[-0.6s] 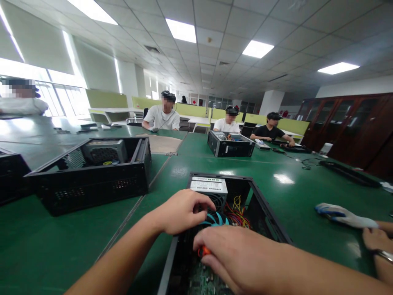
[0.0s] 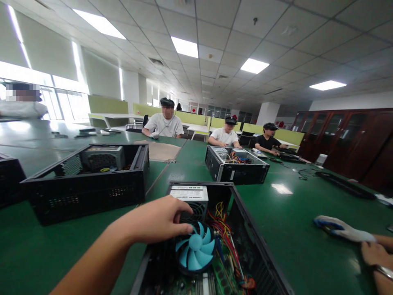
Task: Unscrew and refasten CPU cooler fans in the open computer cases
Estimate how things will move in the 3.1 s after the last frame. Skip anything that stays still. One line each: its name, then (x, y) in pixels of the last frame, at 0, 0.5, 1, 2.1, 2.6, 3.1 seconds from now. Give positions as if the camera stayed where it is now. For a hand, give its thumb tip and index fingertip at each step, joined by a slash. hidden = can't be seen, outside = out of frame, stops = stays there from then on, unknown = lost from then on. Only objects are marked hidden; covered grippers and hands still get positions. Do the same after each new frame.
orange and black screwdriver: (185, 214) (178, 195) (195, 206) (265, 203) hidden hidden
black computer case with teal fan: (206, 246) (179, 173) (195, 167) (193, 164) (218, 150) (218, 150)
silver-framed computer case: (236, 165) (236, 165) (236, 165) (254, 179) hidden hidden
left hand: (191, 229)/(192, 219) (187, 247)/(189, 237) (190, 210)/(187, 216) (183, 178)/(167, 166) (219, 175)/(217, 168) unknown

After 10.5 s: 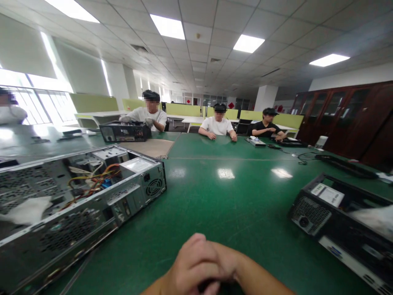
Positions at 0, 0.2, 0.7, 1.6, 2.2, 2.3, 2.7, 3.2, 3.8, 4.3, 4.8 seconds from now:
orange and black screwdriver: hidden (191, 266) (188, 280) (231, 275) (310, 267) (276, 223) (238, 210) (233, 215) (207, 228) (197, 227) hidden
black computer case with teal fan: (347, 225) (347, 225) (347, 225) (227, 191) (221, 235) (220, 244) (220, 244) (220, 244) (220, 244) (220, 244) (221, 238)
left hand: (208, 274)/(217, 266) (189, 225)/(193, 224) (200, 229)/(202, 231) (215, 216)/(214, 204) unknown
right hand: (185, 273)/(180, 262) (181, 290)/(175, 272) outside/(175, 293) (329, 210)/(332, 211) (323, 264)/(298, 219) (289, 217)/(280, 189) (239, 216)/(231, 211) (235, 220)/(227, 215) (216, 233)/(203, 229) (203, 234)/(192, 231) (293, 236)/(283, 242)

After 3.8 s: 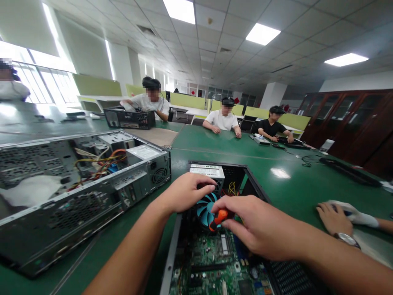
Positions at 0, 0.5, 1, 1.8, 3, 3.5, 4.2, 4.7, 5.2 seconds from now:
orange and black screwdriver: (218, 220) (207, 218) hidden hidden (208, 199) (212, 226) stops
black computer case with teal fan: (221, 238) (221, 238) (228, 231) (221, 202) (203, 135) stops
left hand: (214, 188)/(217, 187) (212, 183)/(216, 189) (203, 171)/(206, 165) (167, 175)/(171, 177) (183, 181)/(182, 189) (191, 183)/(188, 191) (198, 190)/(194, 198) stops
right hand: (228, 226)/(214, 221) (213, 226)/(201, 222) (307, 236)/(298, 240) (242, 239)/(235, 243) (187, 187)/(187, 188) (191, 225)/(194, 228) (191, 223)/(195, 227) stops

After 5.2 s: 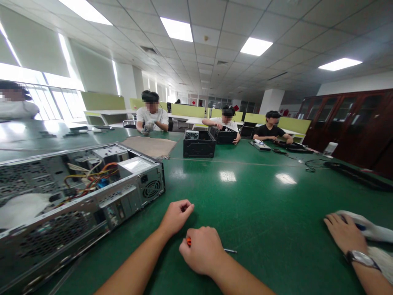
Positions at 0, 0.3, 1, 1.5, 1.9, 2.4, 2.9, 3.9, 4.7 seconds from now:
orange and black screwdriver: (208, 247) (208, 247) (207, 247) (207, 246) (192, 238) (193, 234) (190, 240) (188, 237) (170, 254)
left hand: (195, 205)/(190, 215) (195, 205)/(190, 215) (195, 205)/(190, 215) (194, 205)/(190, 215) (195, 206)/(191, 215) (193, 204)/(190, 213) (192, 202)/(189, 211) (190, 200)/(187, 208) (188, 197)/(187, 205)
right hand: (186, 242)/(189, 246) (186, 241)/(190, 246) (186, 242)/(190, 245) (186, 242)/(189, 245) (183, 238)/(187, 231) (182, 237)/(184, 233) (181, 242)/(183, 234) (180, 240)/(181, 230) (153, 269)/(157, 251)

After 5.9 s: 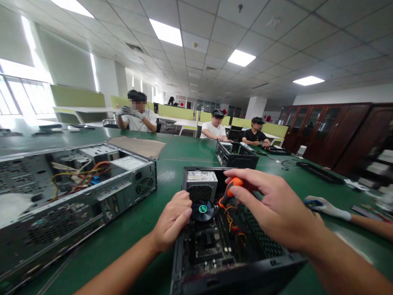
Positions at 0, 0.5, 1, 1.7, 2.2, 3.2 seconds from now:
orange and black screwdriver: (228, 193) (209, 206) (208, 209) (191, 203) (182, 212) hidden
black computer case with black fan: (227, 234) (206, 236) (205, 237) (201, 238) (201, 235) (203, 225)
left hand: (191, 211)/(182, 227) (162, 238)/(162, 259) (162, 238)/(160, 260) (162, 239)/(159, 260) (160, 240)/(159, 261) (144, 223)/(158, 211)
right hand: (233, 192)/(220, 179) (210, 203)/(202, 201) (212, 202)/(204, 199) (202, 200)/(190, 192) (189, 209)/(177, 201) unknown

